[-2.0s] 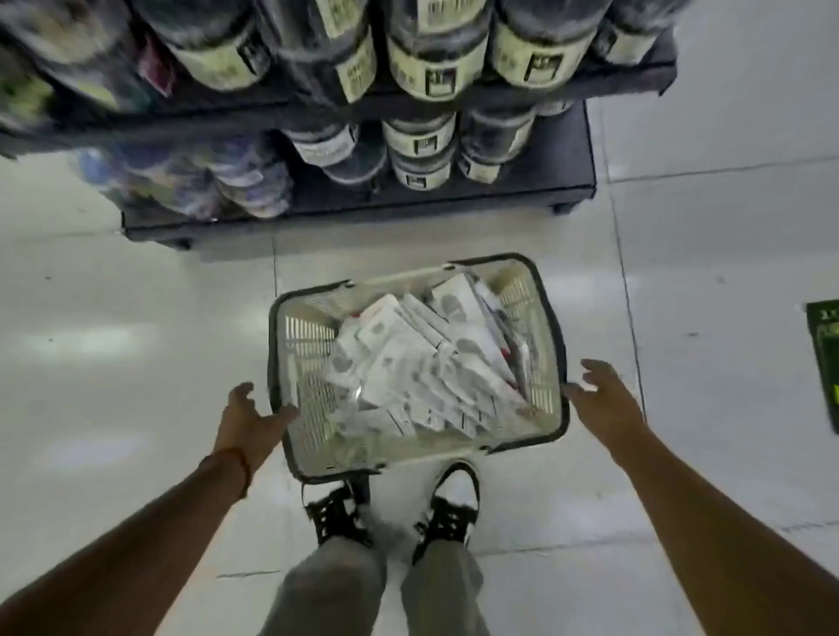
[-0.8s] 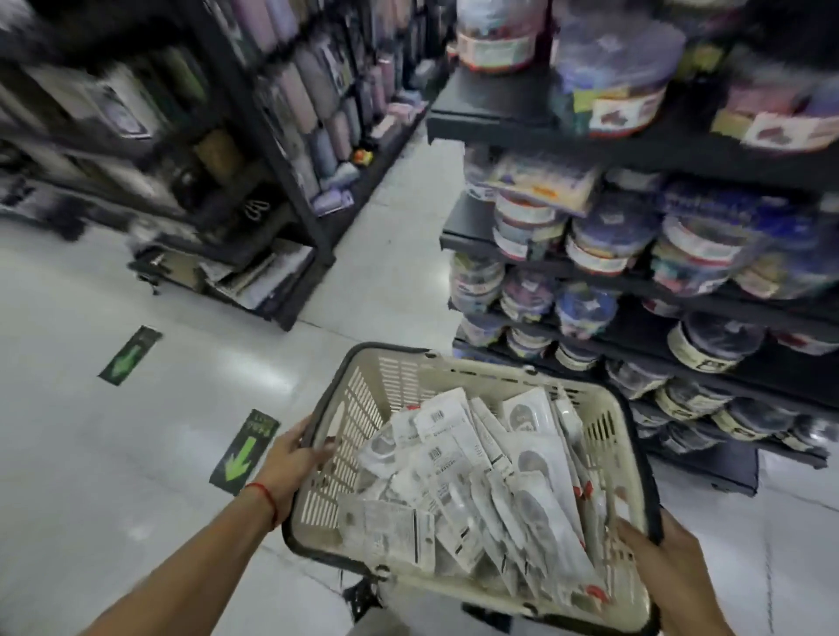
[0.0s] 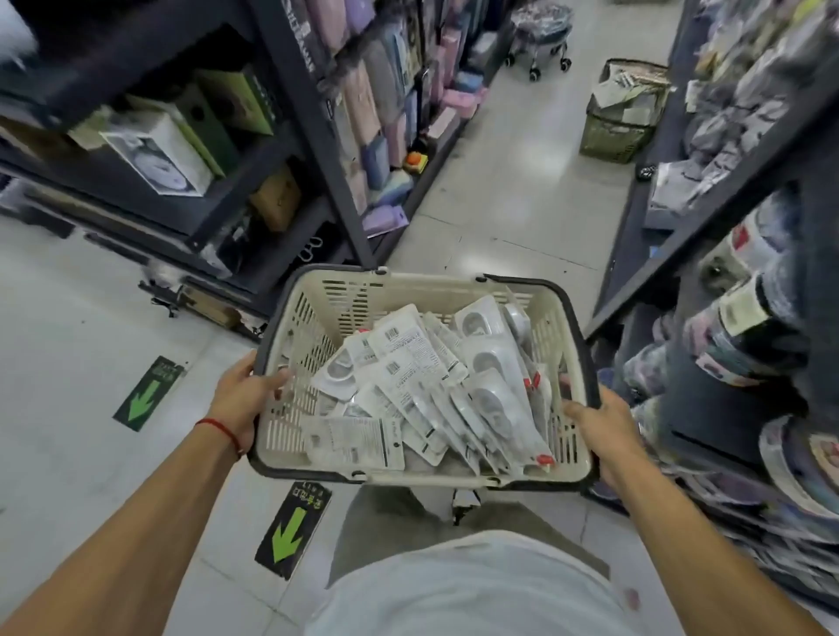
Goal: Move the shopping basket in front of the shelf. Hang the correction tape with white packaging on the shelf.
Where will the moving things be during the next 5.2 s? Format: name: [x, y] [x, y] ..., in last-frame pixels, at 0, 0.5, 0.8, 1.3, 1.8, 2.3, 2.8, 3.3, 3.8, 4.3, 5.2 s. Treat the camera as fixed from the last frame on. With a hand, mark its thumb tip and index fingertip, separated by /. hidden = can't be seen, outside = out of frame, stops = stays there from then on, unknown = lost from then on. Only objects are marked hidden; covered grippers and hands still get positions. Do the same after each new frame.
beige shopping basket with black rim: [425, 378] [477, 158] [512, 75] outside outside outside outside outside outside [645, 25] [638, 32]
left hand: [290, 378]/[288, 355] [375, 147]/[377, 132] [425, 60]/[428, 52] outside outside outside outside outside outside outside [647, 14]/[660, 6]
right hand: [565, 405]/[562, 376] [573, 184]/[582, 167] [595, 105]/[601, 90] outside outside outside outside outside outside [635, 48]/[630, 56] [639, 36]/[646, 40]

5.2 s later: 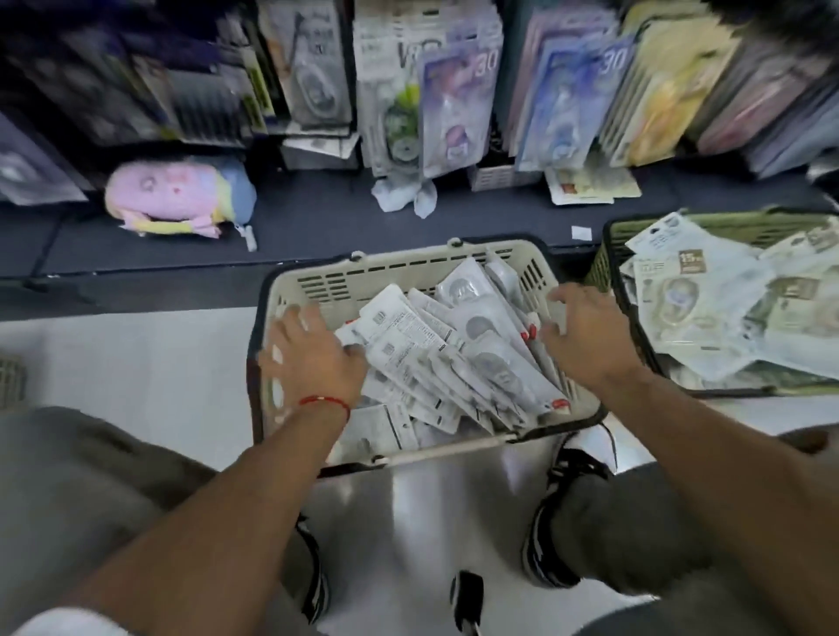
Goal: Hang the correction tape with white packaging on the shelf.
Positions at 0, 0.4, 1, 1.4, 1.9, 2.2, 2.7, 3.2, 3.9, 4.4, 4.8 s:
white correction tape pack: hidden hidden hidden hidden hidden hidden hidden hidden [428, 375] [431, 249] [364, 173]
white correction tape pack: hidden hidden [487, 342] [471, 347] [455, 348] [457, 340] [453, 301] [449, 260] [375, 283] [375, 311] [309, 171]
white correction tape pack: hidden hidden [356, 313] [435, 256] [430, 293] [414, 307] [393, 291] [396, 262] [337, 274] [326, 284] [288, 170]
left hand: [349, 349]/[313, 315] [433, 385]/[444, 353] [354, 348]/[340, 330] [420, 296]/[427, 261] [443, 310]/[433, 296] [437, 356]/[410, 291] [400, 286]/[411, 281] [414, 302]/[404, 255] [393, 294]/[356, 271] [386, 287]/[320, 267] [354, 179]/[310, 158]
right hand: [547, 329]/[556, 303] [513, 382]/[517, 372] [474, 406]/[485, 335] [494, 370]/[483, 342] [469, 325]/[462, 289] [440, 313]/[452, 274] [436, 294]/[452, 272] [434, 243]/[447, 244] [418, 407]/[417, 351] [454, 259]/[470, 244] [379, 185]/[404, 204]

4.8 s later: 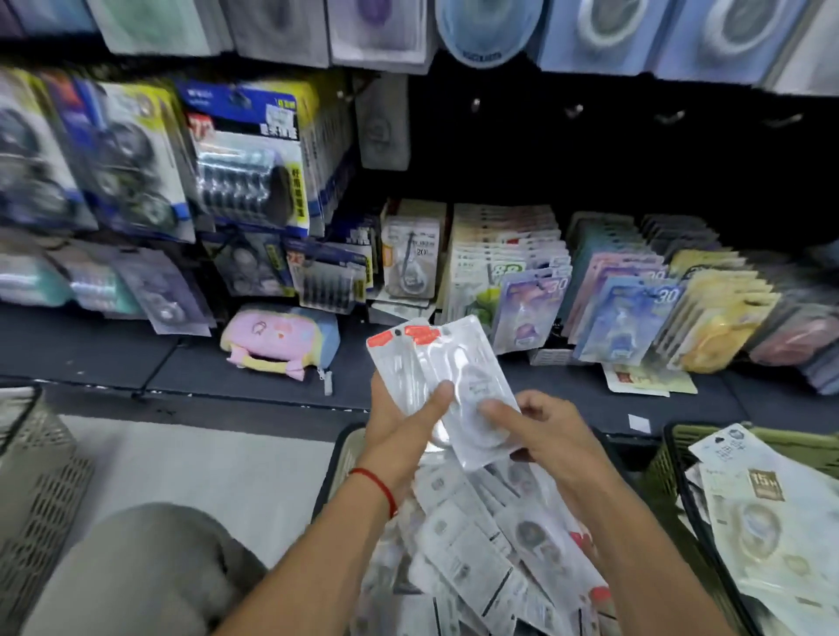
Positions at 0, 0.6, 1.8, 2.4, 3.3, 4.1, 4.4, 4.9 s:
white correction tape pack: [465, 391] [468, 160] [465, 137] [465, 137] hidden hidden hidden hidden
white correction tape pack: [419, 380] [302, 185] [357, 170] [476, 128] [436, 53] [436, 53] [436, 53] hidden
white correction tape pack: [397, 367] [304, 210] [346, 219] [376, 223] [400, 218] [482, 178] [484, 172] [466, 99]
white correction tape pack: hidden hidden hidden [339, 227] [346, 213] [386, 218] [385, 220] [414, 212]
left hand: [451, 385]/[414, 356] [362, 219]/[328, 196] [410, 232]/[370, 210] [386, 221]/[370, 209] [406, 207]/[381, 202] [393, 234]/[384, 217] [391, 247]/[384, 222] [405, 249]/[395, 219]
right hand: [476, 401]/[489, 410] [483, 166]/[496, 159] [402, 262]/[417, 238] [486, 199]/[503, 171] [417, 228]/[417, 220] [497, 196]/[497, 194] [498, 184]/[497, 189] [456, 203]/[437, 225]

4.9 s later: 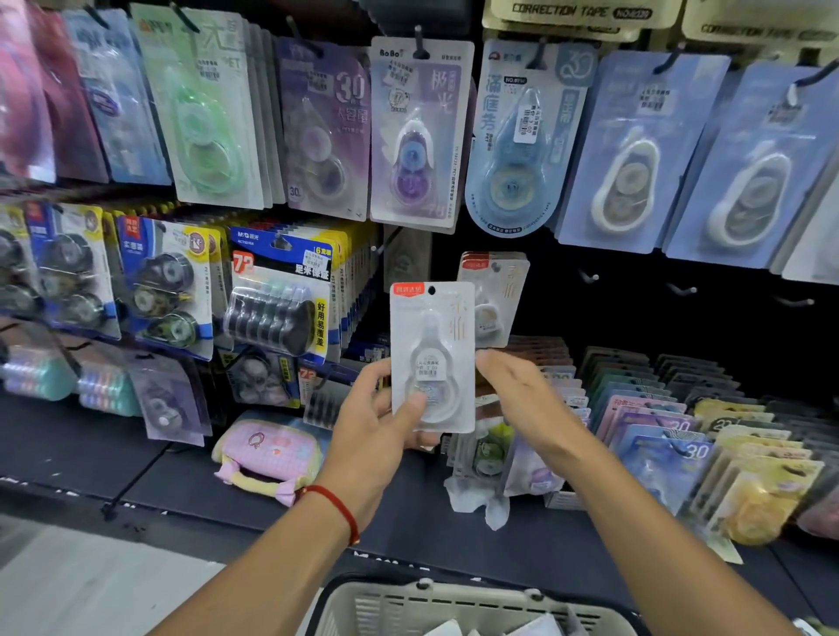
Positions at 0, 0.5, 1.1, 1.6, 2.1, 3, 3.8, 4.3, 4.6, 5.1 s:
white correction tape pack: [433, 357] [491, 340] [488, 332] [479, 287] [484, 319] stops
white correction tape pack: hidden hidden hidden hidden hidden hidden outside outside [430, 621] hidden
left hand: [421, 395]/[413, 363] [466, 411]/[438, 345] [469, 415]/[450, 352] [420, 447]/[430, 386] [391, 592]/[409, 566] outside outside outside outside/[432, 623] outside
right hand: [474, 352]/[454, 369] [500, 346]/[494, 334] [506, 334]/[507, 343] [486, 298]/[496, 297] [538, 484]/[528, 480] outside outside outside outside outside

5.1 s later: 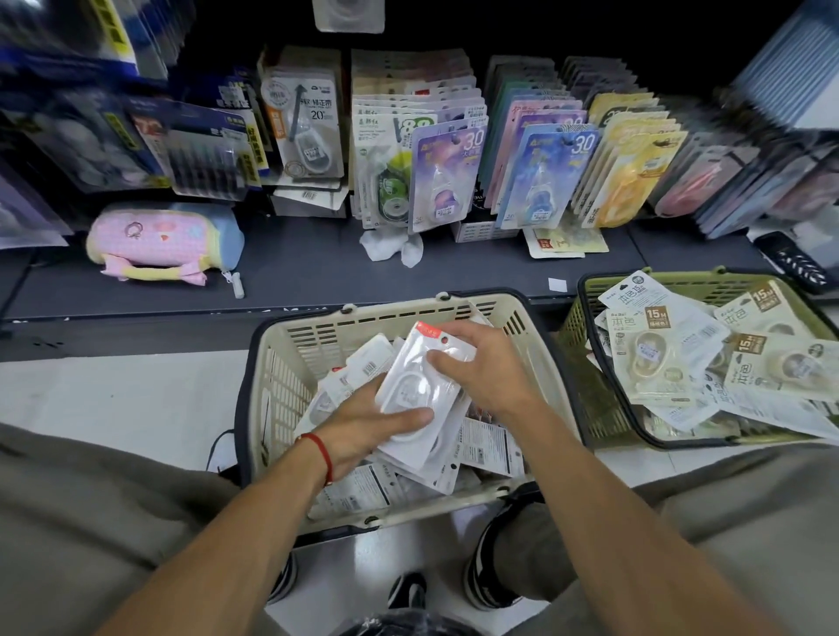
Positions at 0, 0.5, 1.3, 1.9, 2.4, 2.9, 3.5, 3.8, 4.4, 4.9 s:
white correction tape pack: hidden [491, 320] [381, 258] outside outside outside outside outside outside hidden
white correction tape pack: [422, 383] [366, 368] [324, 283] [197, 12] outside outside outside outside outside outside
white correction tape pack: hidden [404, 386] [343, 228] [271, 40] outside outside outside [244, 19] outside outside
left hand: [434, 414]/[428, 383] [387, 372]/[386, 369] [381, 309]/[346, 288] [263, 55]/outside outside [258, 2]/outside [296, 24]/outside [289, 68]/[236, 1] [229, 22]/outside outside
right hand: [432, 353]/[429, 329] [515, 318]/[509, 321] [423, 289]/[423, 311] [391, 1]/outside outside outside [312, 63]/[313, 44] [356, 2]/[357, 17] [375, 16]/[382, 7] [292, 15]/[303, 23]

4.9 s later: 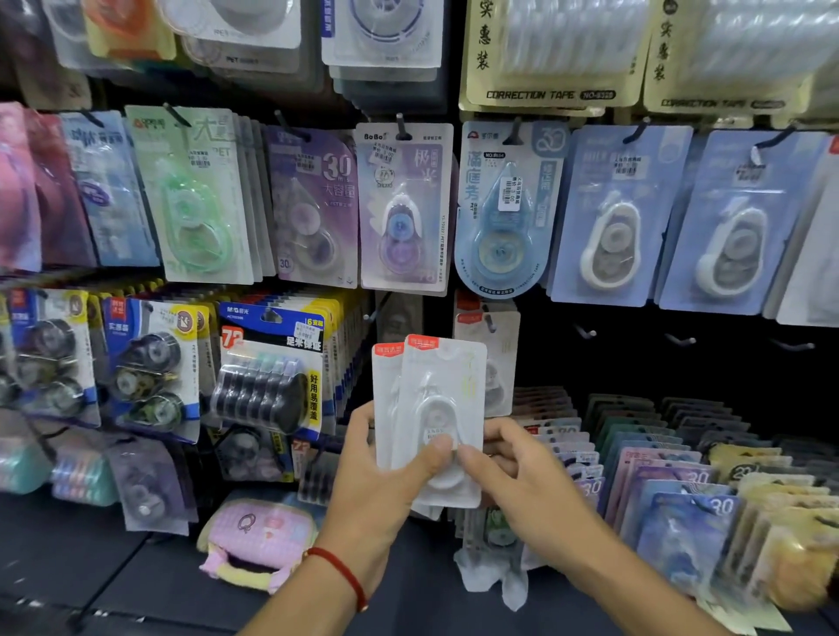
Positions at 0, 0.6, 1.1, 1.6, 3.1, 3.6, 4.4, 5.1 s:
white correction tape pack: [443, 420] [501, 394] [503, 395] [505, 349] hidden hidden hidden hidden
white correction tape pack: [387, 404] [407, 412] [404, 411] [467, 412] [478, 345] [493, 409] stops
left hand: [459, 446]/[412, 403] [423, 443]/[399, 396] [413, 444]/[389, 397] [460, 451]/[430, 389] [435, 500]/[447, 457] outside outside outside
right hand: [455, 444]/[458, 438] [520, 413]/[519, 406] [519, 411]/[521, 405] [472, 424]/[470, 413] [486, 368]/[503, 372] outside outside outside

